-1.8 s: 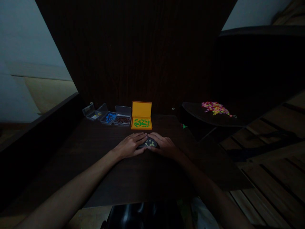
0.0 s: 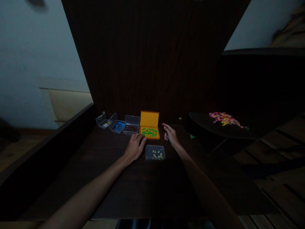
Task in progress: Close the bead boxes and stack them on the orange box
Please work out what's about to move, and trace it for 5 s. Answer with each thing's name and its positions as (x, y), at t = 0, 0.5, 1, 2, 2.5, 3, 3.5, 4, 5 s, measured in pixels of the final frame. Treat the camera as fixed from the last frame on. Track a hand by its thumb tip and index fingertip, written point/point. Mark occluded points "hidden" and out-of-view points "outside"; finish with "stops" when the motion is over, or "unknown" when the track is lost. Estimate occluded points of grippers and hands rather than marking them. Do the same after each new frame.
orange box of green beads: (150, 132) (150, 132) (151, 132) (154, 134) (154, 134) (154, 134) (152, 134) (152, 134) (165, 130)
left hand: (145, 138)/(146, 139) (147, 140)/(147, 140) (148, 142)/(149, 139) (148, 143)/(150, 140) (147, 141)/(140, 126) (148, 143)/(143, 129) (144, 138)/(143, 135) (143, 139)/(144, 134) (154, 158)/(154, 147)
right hand: (164, 127)/(162, 124) (159, 131)/(157, 126) (160, 135)/(159, 126) (162, 127)/(161, 124) (162, 127)/(159, 128) (165, 129)/(161, 130) (158, 133)/(159, 134) (156, 135)/(155, 132) (160, 131)/(167, 130)

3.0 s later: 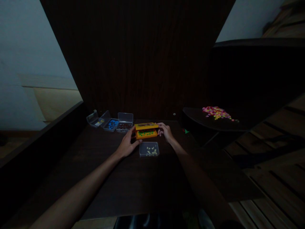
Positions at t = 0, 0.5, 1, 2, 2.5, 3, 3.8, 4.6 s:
orange box of green beads: (147, 131) (145, 131) (145, 131) (159, 126) (162, 125) (164, 124) stops
left hand: (141, 140)/(137, 126) (138, 135)/(137, 132) (137, 136)/(138, 132) (147, 155)/(148, 144) (147, 156)/(148, 144) (147, 156)/(149, 143) (147, 157)/(149, 143) (146, 154)/(146, 137)
right hand: (159, 125)/(155, 127) (152, 130)/(154, 130) (150, 132)/(149, 129) (154, 128)/(161, 126) (156, 127)/(165, 123) (157, 126)/(169, 123) (159, 127)/(169, 122) (161, 125)/(169, 118)

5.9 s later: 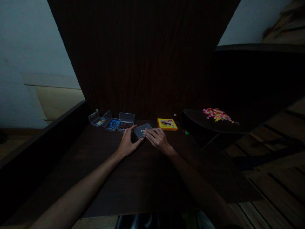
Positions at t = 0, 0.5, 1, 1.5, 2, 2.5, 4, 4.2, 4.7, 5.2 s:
clear box of pale beads: (143, 131) (168, 121) stops
clear box of dark red beads: (126, 125) (126, 125) (126, 125) (126, 125) (126, 125) (126, 125) (127, 126) (129, 128) (143, 133) (143, 135)
left hand: (142, 138)/(137, 127) (140, 137)/(139, 130) (141, 137)/(140, 131) (141, 138)/(140, 133) (141, 138)/(141, 133) (141, 139)/(142, 134) (136, 138)/(134, 131) (139, 141)/(139, 134) (148, 151)/(152, 140) (142, 142)/(134, 122)
right hand: (147, 136)/(143, 133) (168, 125)/(168, 122) (169, 128)/(167, 123) (168, 127)/(167, 122) (164, 127)/(167, 119) (162, 128)/(165, 119) (156, 129)/(157, 119) unknown

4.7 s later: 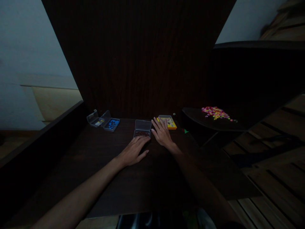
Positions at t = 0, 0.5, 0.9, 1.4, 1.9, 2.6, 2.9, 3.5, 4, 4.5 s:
clear box of dark red beads: (142, 132) (143, 135) (142, 135) (143, 136) (143, 138) stops
left hand: (148, 151)/(152, 140) (141, 142)/(133, 121) (139, 141)/(134, 122) (140, 141)/(136, 122) (141, 141)/(142, 130) (142, 142)/(143, 135) stops
right hand: (152, 130)/(151, 121) (151, 131)/(150, 121) (152, 131)/(150, 121) (153, 129)/(150, 125) (150, 132)/(146, 133) (147, 139)/(144, 134) (145, 142)/(143, 132) (142, 143)/(140, 131) stops

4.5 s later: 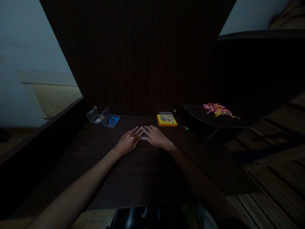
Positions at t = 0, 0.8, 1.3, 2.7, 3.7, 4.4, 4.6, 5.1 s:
clear box of dark red beads: (144, 134) (144, 134) (144, 134) (141, 134) (143, 133) (142, 129) (145, 126) (167, 116)
left hand: (140, 139)/(145, 133) (139, 139)/(144, 133) (140, 139)/(145, 133) (142, 138)/(141, 128) (141, 138)/(142, 128) (140, 135)/(139, 126) (140, 134)/(138, 124) (138, 135)/(138, 129)
right hand: (141, 139)/(140, 128) (141, 139)/(140, 129) (142, 139)/(139, 128) (143, 138)/(140, 128) (143, 139)/(141, 126) (144, 135)/(139, 129) (148, 131)/(143, 125) (168, 121)/(167, 115)

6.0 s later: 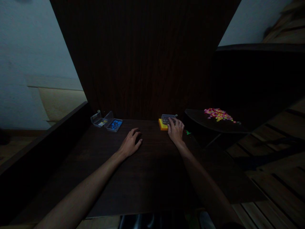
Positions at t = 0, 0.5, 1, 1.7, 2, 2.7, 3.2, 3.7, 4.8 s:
clear box of blue beads: (114, 125) (114, 125) (114, 125) (115, 125) (115, 125) (115, 125) (117, 124) (128, 125) (146, 136)
left hand: (141, 140)/(142, 135) (141, 140)/(142, 134) (139, 138)/(140, 132) (130, 134)/(127, 127) (130, 134)/(126, 128) (130, 134)/(127, 129) (131, 134)/(128, 130) (136, 137)/(135, 136) (141, 144)/(144, 144)
right hand: (169, 125)/(169, 119) (168, 125)/(169, 118) (168, 125)/(169, 117) (168, 126)/(170, 117) (168, 126)/(169, 117) (168, 126)/(169, 118) (167, 126)/(169, 117) (168, 126)/(169, 117) (153, 132)/(151, 122)

